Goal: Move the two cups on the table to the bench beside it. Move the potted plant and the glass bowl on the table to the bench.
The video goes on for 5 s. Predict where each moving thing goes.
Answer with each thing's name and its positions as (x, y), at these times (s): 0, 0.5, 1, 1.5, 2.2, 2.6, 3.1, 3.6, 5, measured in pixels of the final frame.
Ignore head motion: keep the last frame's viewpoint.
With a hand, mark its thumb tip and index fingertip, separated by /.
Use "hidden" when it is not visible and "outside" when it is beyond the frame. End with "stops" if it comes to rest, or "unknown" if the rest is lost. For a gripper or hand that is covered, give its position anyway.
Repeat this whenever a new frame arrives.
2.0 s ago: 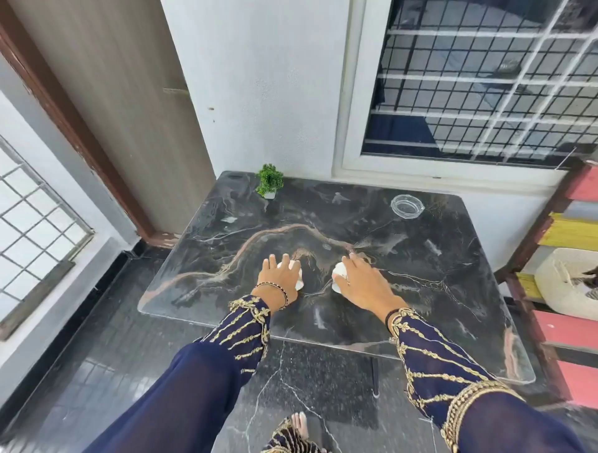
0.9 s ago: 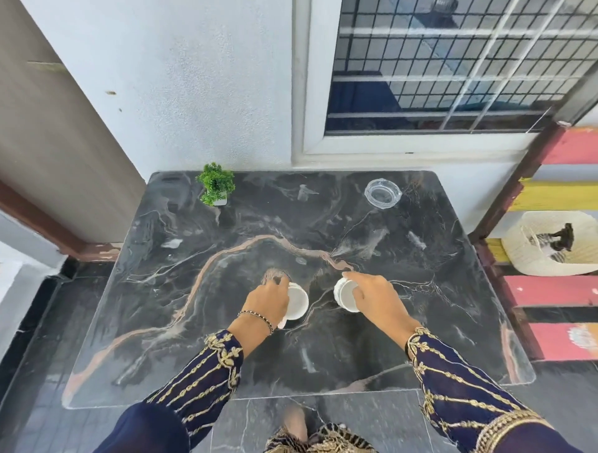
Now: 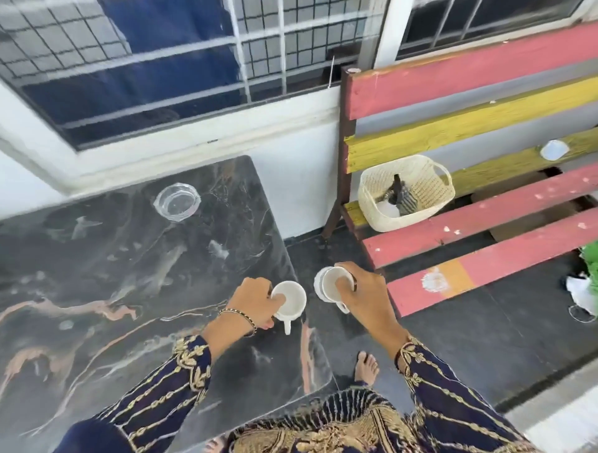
white cup with handle: (288, 301) (401, 294) (408, 295) (410, 291) hidden hidden hidden hidden hidden
white cup with handle: (334, 285) (431, 285) (433, 282) (438, 278) stops
small green potted plant: outside outside outside outside outside outside outside outside (236, 212)
clear glass bowl: (177, 202) (177, 202) (177, 202) (177, 202) (177, 202) (177, 202) (177, 202) (177, 202) (289, 209)
left hand: (277, 297)/(270, 305) (397, 285)/(386, 287) (405, 287)/(396, 288) (407, 283)/(394, 279) (301, 238)/(294, 235) (140, 252)/(139, 247) outside outside (231, 220)/(227, 210)
right hand: (343, 279)/(335, 268) (442, 281)/(437, 275) (444, 278)/(441, 272) (447, 276)/(452, 269) (308, 226)/(307, 217) (161, 233)/(158, 224) (30, 253)/(29, 246) (99, 222)/(99, 220) (301, 208)/(299, 212)

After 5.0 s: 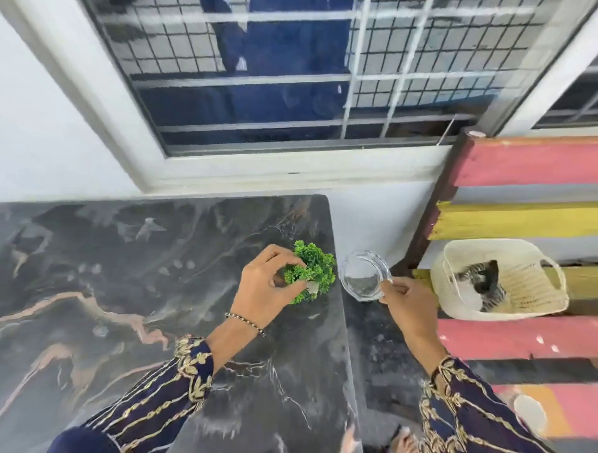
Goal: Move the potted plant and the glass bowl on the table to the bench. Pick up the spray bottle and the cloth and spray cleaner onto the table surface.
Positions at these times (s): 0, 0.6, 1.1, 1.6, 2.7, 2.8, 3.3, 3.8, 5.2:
small green potted plant: (311, 271) (545, 357) (555, 365) (573, 346) (572, 334) stops
clear glass bowl: (364, 276) (575, 388) (590, 415) (587, 412) (594, 417) (594, 417) (594, 417) (594, 417) hidden
white spray bottle with black trigger: (473, 291) (473, 291) (473, 291) (473, 291) (473, 291) (473, 291) (470, 296) (521, 288) (509, 319)
grey striped cloth: (488, 284) (488, 284) (488, 284) (488, 284) (488, 284) (488, 284) (488, 284) (476, 280) (416, 283)
left hand: (305, 281)/(303, 268) (547, 363)/(548, 349) (561, 370)/(560, 359) (578, 350)/(579, 342) (584, 326)/(588, 318) (577, 312)/(578, 307) (468, 268)/(479, 269) (471, 285)/(457, 288) (428, 259)/(431, 273)
right hand: (382, 282)/(379, 285) outside outside outside (584, 353)/(578, 349) (569, 334)/(565, 330) (474, 289)/(478, 286) (527, 277)/(532, 279) (527, 236)/(505, 268)

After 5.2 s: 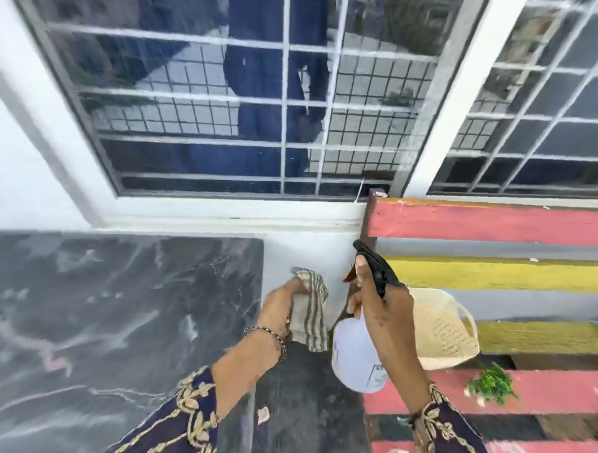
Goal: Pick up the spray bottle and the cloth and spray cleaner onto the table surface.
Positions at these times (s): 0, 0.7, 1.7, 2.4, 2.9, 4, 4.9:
white spray bottle with black trigger: (363, 334) outside outside outside outside outside (96, 289)
grey striped cloth: (309, 310) outside outside outside outside outside outside
left hand: (310, 284)/(314, 298) outside outside outside outside outside outside
right hand: (363, 261)/(348, 286) outside outside outside outside outside (51, 222)/(71, 252)

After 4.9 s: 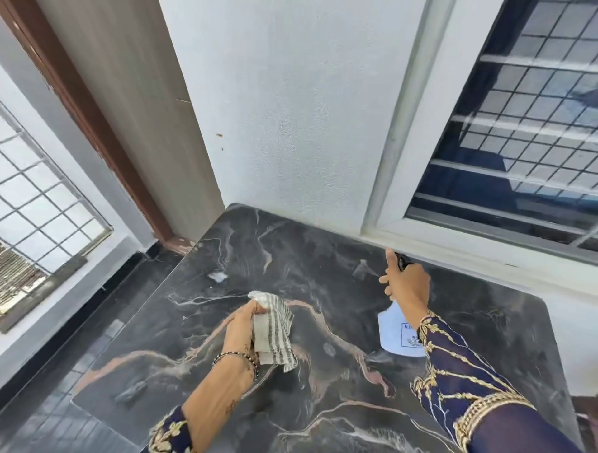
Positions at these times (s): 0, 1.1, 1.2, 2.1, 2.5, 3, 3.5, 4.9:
white spray bottle with black trigger: (402, 317) outside outside outside outside outside outside outside
grey striped cloth: (273, 331) outside outside outside outside outside (488, 427) outside
left hand: (268, 308)/(275, 307) (181, 443)/(198, 420) outside/(192, 433) outside outside/(413, 437) (499, 428)/(484, 416) (485, 395)/(483, 397) outside
right hand: (387, 248)/(386, 275) outside outside outside outside outside outside/(595, 395) outside

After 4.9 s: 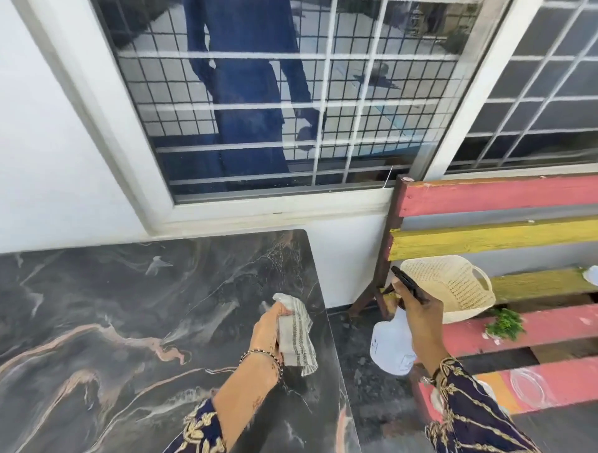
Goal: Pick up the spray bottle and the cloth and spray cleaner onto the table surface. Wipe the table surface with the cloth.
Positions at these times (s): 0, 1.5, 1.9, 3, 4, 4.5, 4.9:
white spray bottle with black trigger: (396, 333) (440, 286) (446, 291) hidden hidden hidden hidden
grey striped cloth: (295, 333) (400, 293) (398, 297) (127, 418) outside outside outside
left hand: (292, 308)/(294, 312) (391, 283)/(399, 286) (392, 286)/(395, 288) outside outside outside outside
right hand: (394, 283)/(392, 289) (445, 275)/(446, 283) (432, 269)/(429, 277) (144, 358)/(141, 366) outside outside outside

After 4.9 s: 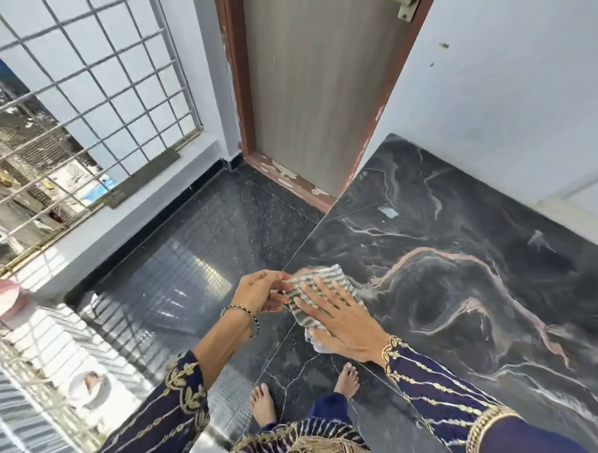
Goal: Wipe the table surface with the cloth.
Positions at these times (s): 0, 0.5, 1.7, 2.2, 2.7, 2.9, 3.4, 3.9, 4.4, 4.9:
grey striped cloth: (324, 306) (333, 278) (394, 154) (436, 171) (424, 195) (401, 227) (364, 331) (416, 314) (448, 212) (463, 187)
left hand: (280, 278)/(290, 278) (305, 273)/(316, 275) (355, 224)/(350, 194) (358, 219)/(351, 195) (367, 245)/(350, 200) (366, 243)/(362, 210) (333, 290)/(337, 281) (379, 289)/(379, 279) (423, 260)/(400, 207) (418, 263)/(398, 212)
right hand: (311, 327)/(301, 296) (315, 289)/(308, 257) (378, 150)/(381, 136) (423, 170)/(428, 154) (401, 193)/(403, 172) (380, 226)/(378, 205) (330, 338)/(321, 314) (386, 315)/(377, 291) (431, 213)/(427, 195) (446, 182)/(444, 166)

